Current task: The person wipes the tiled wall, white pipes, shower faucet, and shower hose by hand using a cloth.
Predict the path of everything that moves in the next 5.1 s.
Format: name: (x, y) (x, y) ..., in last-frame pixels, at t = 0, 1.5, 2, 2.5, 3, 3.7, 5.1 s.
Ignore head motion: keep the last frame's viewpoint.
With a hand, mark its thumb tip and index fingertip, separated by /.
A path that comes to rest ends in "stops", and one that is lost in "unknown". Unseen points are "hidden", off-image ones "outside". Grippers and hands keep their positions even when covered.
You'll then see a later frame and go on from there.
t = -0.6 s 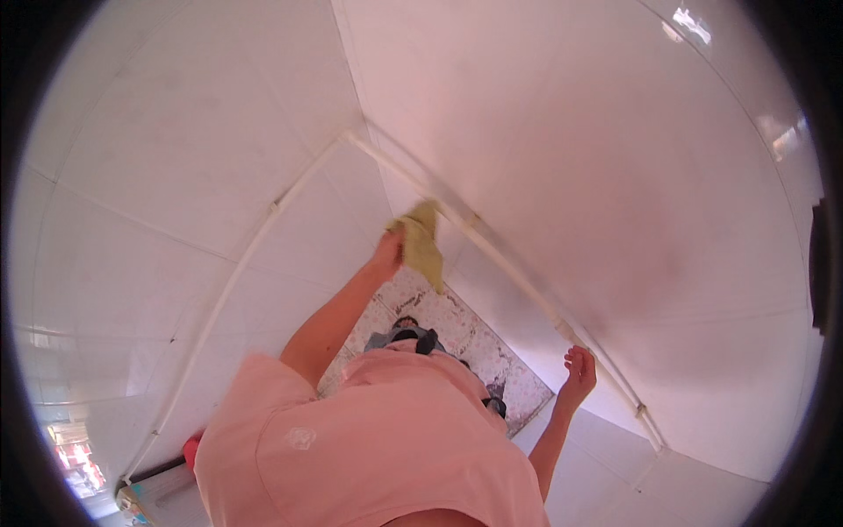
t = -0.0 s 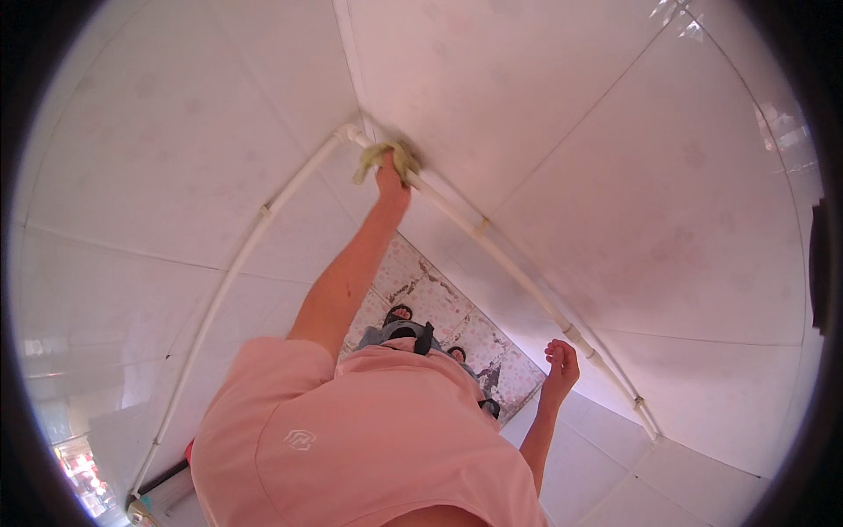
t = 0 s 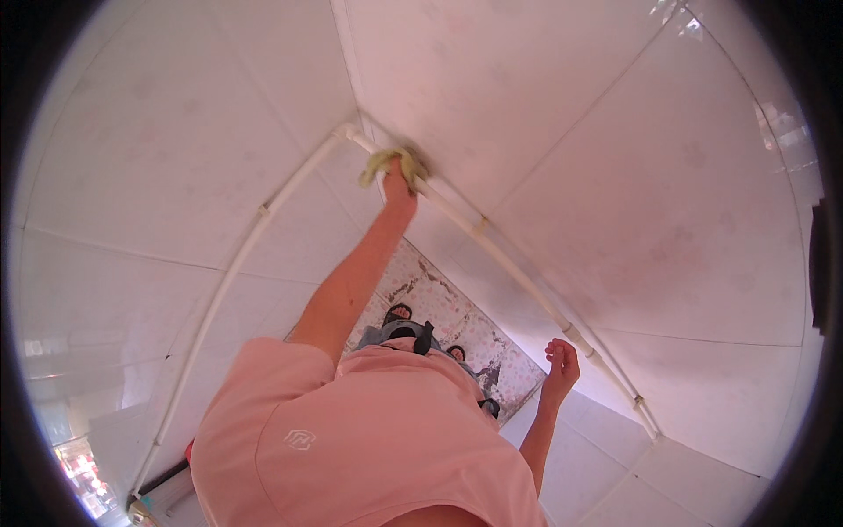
yellow-green cloth: (395, 162) (473, 228) (446, 240) (452, 230) (452, 226) (446, 231) (441, 229)
left hand: (390, 159)/(399, 156) (487, 232)/(492, 231) (442, 237)/(455, 234) (452, 223)/(457, 218) (454, 220)/(459, 216) (457, 228)/(459, 219) (453, 227)/(455, 217)
right hand: (560, 346)/(555, 342) (556, 325)/(570, 312) stops

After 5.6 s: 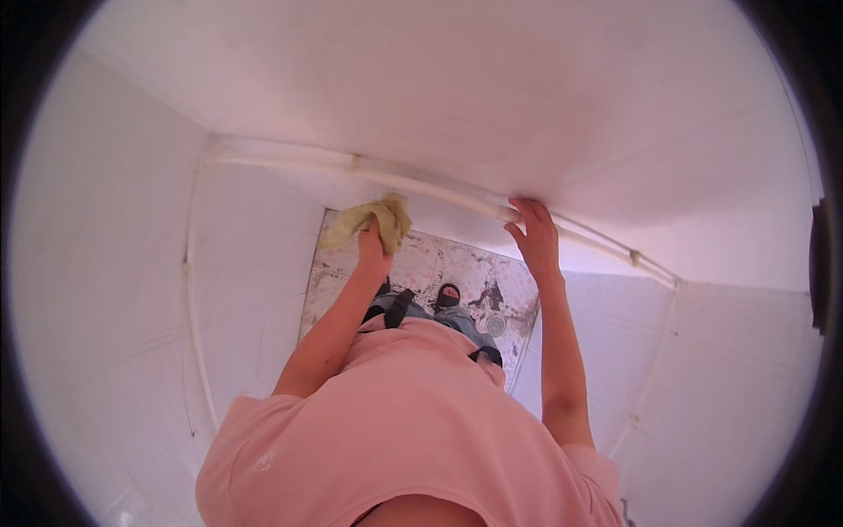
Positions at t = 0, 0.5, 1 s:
yellow-green cloth: (373, 220) (450, 217) (466, 376)
left hand: (374, 215)/(380, 208) (451, 213)/(450, 203) (463, 361)/(473, 366)
right hand: (515, 228)/(521, 205) (566, 306)/(570, 299) (491, 405)/(486, 386)

